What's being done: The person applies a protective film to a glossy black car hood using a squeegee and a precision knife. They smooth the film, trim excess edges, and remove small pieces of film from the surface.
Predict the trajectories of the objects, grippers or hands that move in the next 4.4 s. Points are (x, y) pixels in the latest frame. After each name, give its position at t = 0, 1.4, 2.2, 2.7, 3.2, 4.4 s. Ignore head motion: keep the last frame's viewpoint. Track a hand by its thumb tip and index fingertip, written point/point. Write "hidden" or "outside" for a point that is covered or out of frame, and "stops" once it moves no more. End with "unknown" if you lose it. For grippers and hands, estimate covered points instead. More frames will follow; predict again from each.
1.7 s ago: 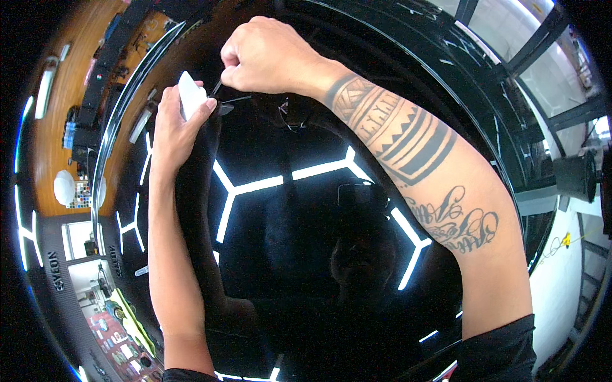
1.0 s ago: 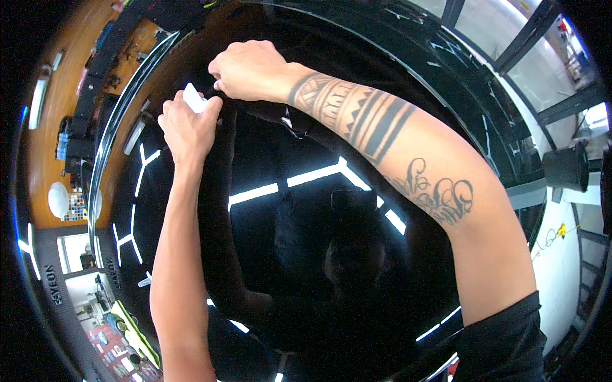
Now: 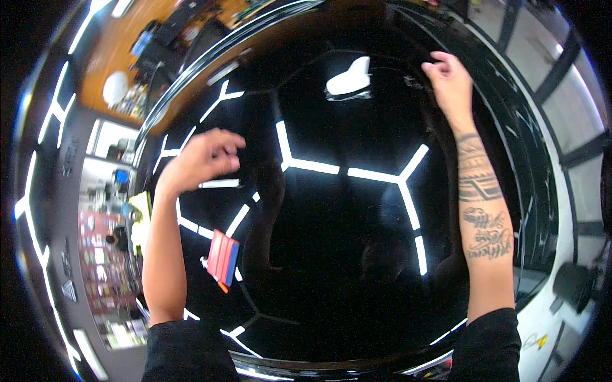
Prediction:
silver precision knife: (220, 183) (407, 42) (411, 72) (385, 90) (375, 91) (364, 92)
left hand: (233, 165)/(241, 143) (349, 70)/(347, 68) (356, 69)/(355, 71) (350, 69)/(348, 69) (351, 70)/(349, 66) (359, 74)/(350, 70)
right hand: (422, 62)/(430, 54) (416, 63)/(405, 57) (427, 89)/(428, 96) (405, 102)/(405, 100) (398, 107)/(396, 101) (385, 113)/(386, 108)

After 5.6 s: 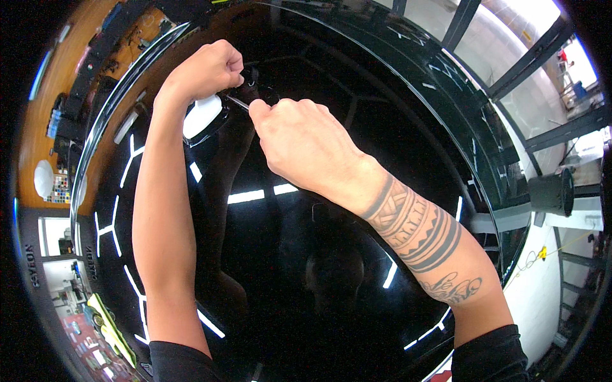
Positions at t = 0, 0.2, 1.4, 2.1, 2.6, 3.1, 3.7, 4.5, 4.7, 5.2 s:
silver precision knife: (239, 103) (237, 103) (351, 4) (369, 21) (368, 21) (351, 13) (287, 26) (233, 55) (213, 74) (220, 61)
left hand: (236, 82)/(227, 79) (236, 82)/(230, 79) (229, 19)/outside (192, 100)/(203, 99) (199, 123)/(212, 97) (201, 123)/(203, 96) (210, 95)/(207, 88) (219, 29)/(224, 30) (207, 50)/(212, 58) (208, 54)/(208, 57)
right hand: (266, 123)/(272, 127) (264, 123)/(270, 126) (359, 41)/(356, 27) (362, 38)/(366, 30) (362, 38)/(363, 30) (353, 35)/(348, 27) (314, 51)/(312, 56) (362, 32)/(338, 39) (362, 30)/(336, 35) (358, 30)/(332, 36)

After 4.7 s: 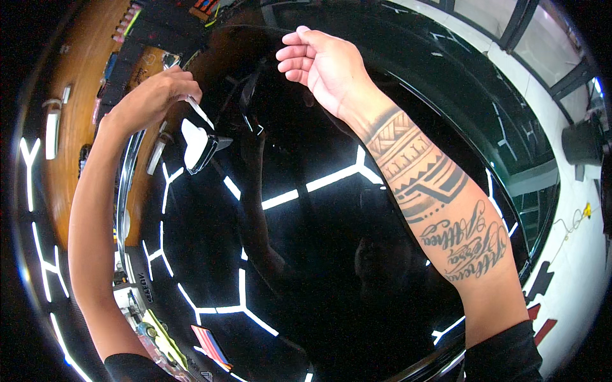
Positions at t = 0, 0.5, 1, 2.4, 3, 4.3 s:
silver precision knife: (198, 110) (201, 97) (197, 107) (198, 93) (198, 99) (196, 107)
left hand: (186, 93)/(193, 97) (189, 95)/(191, 96) (182, 97)/(195, 100) (189, 102)/(200, 107) (188, 104)/(198, 109) (183, 101)/(193, 106)

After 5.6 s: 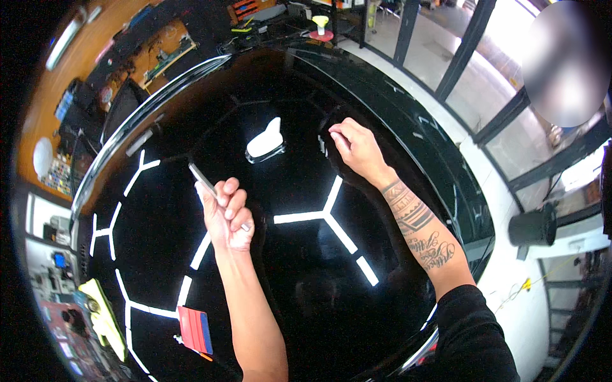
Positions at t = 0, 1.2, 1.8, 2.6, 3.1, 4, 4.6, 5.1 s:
silver precision knife: (207, 183) (214, 187) (214, 186) (226, 182) stops
left hand: (198, 183)/(220, 199) (191, 176)/(215, 184) (192, 175)/(217, 183) (206, 171)/(230, 178) stops
right hand: (331, 137)/(328, 129) (291, 135)/(281, 127) (291, 137)/(275, 128) (285, 139)/(287, 134) (288, 134)/(291, 134) (281, 136)/(281, 136) (276, 135)/(277, 137) (277, 125)/(276, 128)

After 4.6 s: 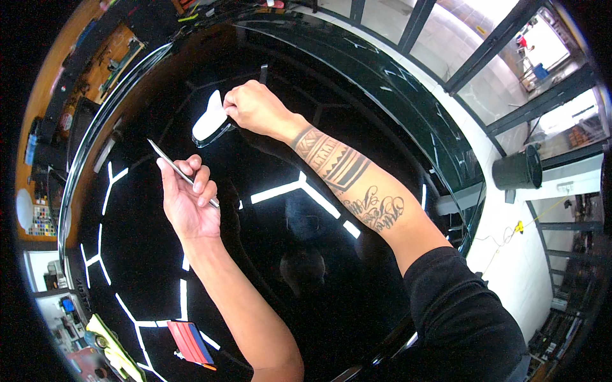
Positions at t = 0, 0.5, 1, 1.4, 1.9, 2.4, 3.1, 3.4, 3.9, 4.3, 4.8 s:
silver precision knife: (183, 173) (181, 175) (182, 174) (183, 174) (185, 178) (188, 176) (192, 174) (191, 173) (161, 172) (155, 175) (147, 149)
small black film scrap: (264, 74) (264, 74) (264, 74) (264, 74) (264, 74) (264, 74) (264, 74) (264, 74) (255, 85) (286, 82) (534, 173)
right hand: (227, 108)/(229, 110) (225, 96)/(226, 100) (225, 112)/(229, 112) (223, 109)/(229, 106) (222, 112)/(220, 112) (212, 105)/(209, 108) (214, 111)/(219, 112) (215, 87)/(219, 89) (255, 87)/(264, 87) (287, 74)/(291, 79) (552, 179)/(549, 184)

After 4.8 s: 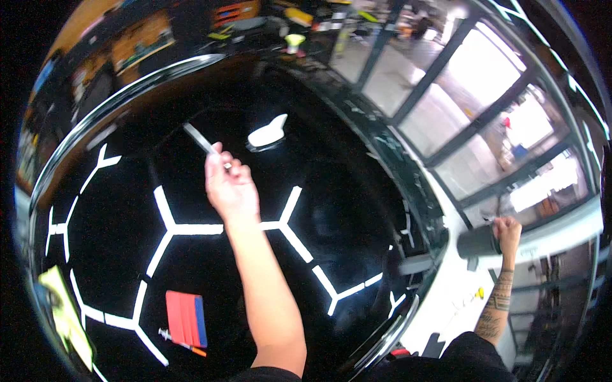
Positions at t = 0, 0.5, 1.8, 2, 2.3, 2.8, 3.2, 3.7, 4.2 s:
silver precision knife: (205, 143) (340, 143) (342, 326) (366, 331) (350, 334) (322, 357) (294, 231) (283, 213) (295, 202)
glossy black film sheet with white backing: hidden hidden hidden hidden hidden outside (239, 261) (251, 236) (264, 227)
left hand: (206, 160)/(211, 147) (348, 163)/(357, 163) unknown
right hand: (504, 221)/(503, 225) (496, 287)/(496, 281) (345, 340)/(346, 332) (358, 343)/(361, 338) (354, 347)/(357, 342) (334, 366)/(335, 362) (290, 255)/(278, 255) (266, 233)/(258, 221) (286, 222)/(269, 217)

